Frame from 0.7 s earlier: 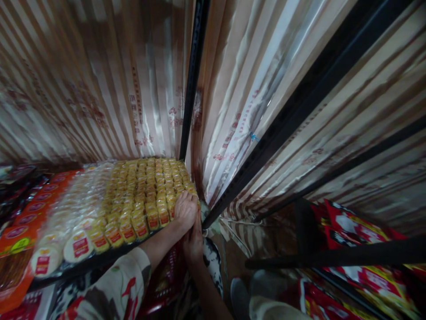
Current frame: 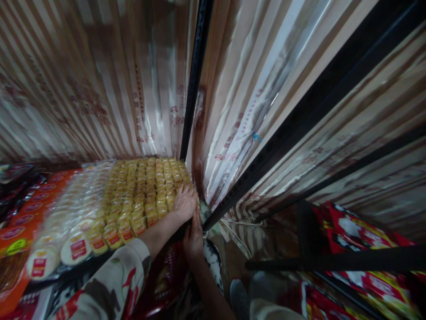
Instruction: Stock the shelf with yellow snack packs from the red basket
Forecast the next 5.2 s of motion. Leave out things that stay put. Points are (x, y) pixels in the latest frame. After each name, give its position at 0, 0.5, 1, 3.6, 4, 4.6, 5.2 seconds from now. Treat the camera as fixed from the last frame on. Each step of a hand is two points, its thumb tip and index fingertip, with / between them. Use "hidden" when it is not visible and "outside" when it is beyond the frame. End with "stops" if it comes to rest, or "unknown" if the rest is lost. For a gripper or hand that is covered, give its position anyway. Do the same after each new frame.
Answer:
yellow snack pack with red label: hidden hidden hidden hidden hidden (170, 249) (172, 238)

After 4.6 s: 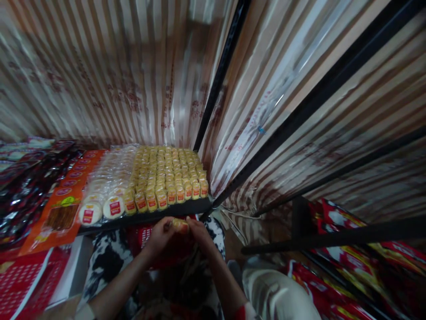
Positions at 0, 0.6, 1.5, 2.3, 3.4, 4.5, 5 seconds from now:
yellow snack pack with red label: (180, 226) (184, 216) (206, 192) hidden hidden (205, 193) (205, 193)
left hand: (176, 226)/(176, 220) (179, 216)/(183, 206) (204, 197)/(208, 193) (205, 202)/(210, 195) (209, 209)/(214, 206) unknown
right hand: (187, 217)/(184, 229) (195, 213)/(189, 221) (203, 213)/(206, 201) (200, 207)/(211, 196) (199, 215)/(206, 202) unknown

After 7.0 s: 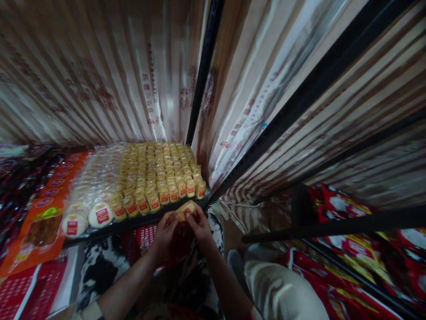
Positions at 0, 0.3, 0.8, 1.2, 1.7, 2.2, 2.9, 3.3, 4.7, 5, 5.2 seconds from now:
yellow snack pack with red label: (186, 211) (191, 209) (188, 206) (188, 200) (194, 191) (195, 189) (193, 187) (193, 191) stops
left hand: (179, 213)/(180, 213) (186, 216)/(184, 213) (186, 211)/(182, 201) (184, 202)/(186, 190) (192, 195)/(196, 184) (193, 199)/(198, 193) (191, 202)/(195, 194) (192, 205)/(195, 196) unknown
right hand: (188, 212)/(189, 203) (192, 211)/(194, 208) (194, 207)/(188, 208) (192, 213)/(189, 215) (196, 210)/(194, 198) (196, 208)/(194, 196) (195, 205)/(199, 192) (194, 206)/(196, 194) unknown

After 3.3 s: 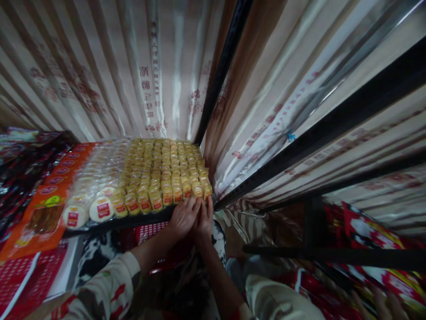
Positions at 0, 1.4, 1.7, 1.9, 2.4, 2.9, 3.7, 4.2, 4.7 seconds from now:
yellow snack pack with red label: hidden hidden hidden hidden hidden (169, 238) (185, 199) (188, 194) (189, 194)

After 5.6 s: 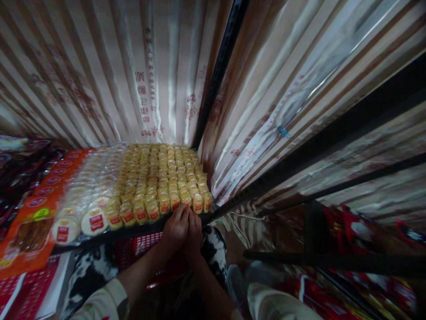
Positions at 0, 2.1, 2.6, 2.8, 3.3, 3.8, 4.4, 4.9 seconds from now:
yellow snack pack with red label: hidden hidden (173, 247) (172, 244) (174, 240) (174, 238) (170, 221) (166, 214)
left hand: (190, 220)/(196, 209) (161, 246)/(162, 248) (166, 253)/(166, 248) (159, 256)/(166, 244) (157, 249)/(163, 233) (168, 241)/(162, 236) (162, 238)/(168, 233) (163, 230)/(169, 225)
right hand: (188, 221)/(185, 209) (166, 237)/(166, 236) (173, 250)/(181, 237) (174, 250)/(175, 243) (181, 243)/(185, 234) (179, 240)/(182, 230) (171, 225)/(176, 211) (170, 219)/(170, 209)

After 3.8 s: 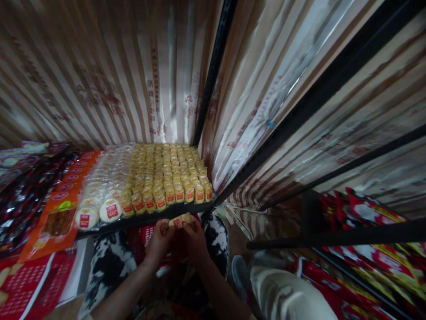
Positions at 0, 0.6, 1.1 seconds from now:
yellow snack pack with red label: (180, 221) (176, 207) (172, 201)
left hand: (175, 223)/(170, 221) (170, 221)/(174, 218) (170, 214)/(175, 211)
right hand: (184, 222)/(186, 215) (177, 210)/(180, 198) (176, 205)/(175, 196)

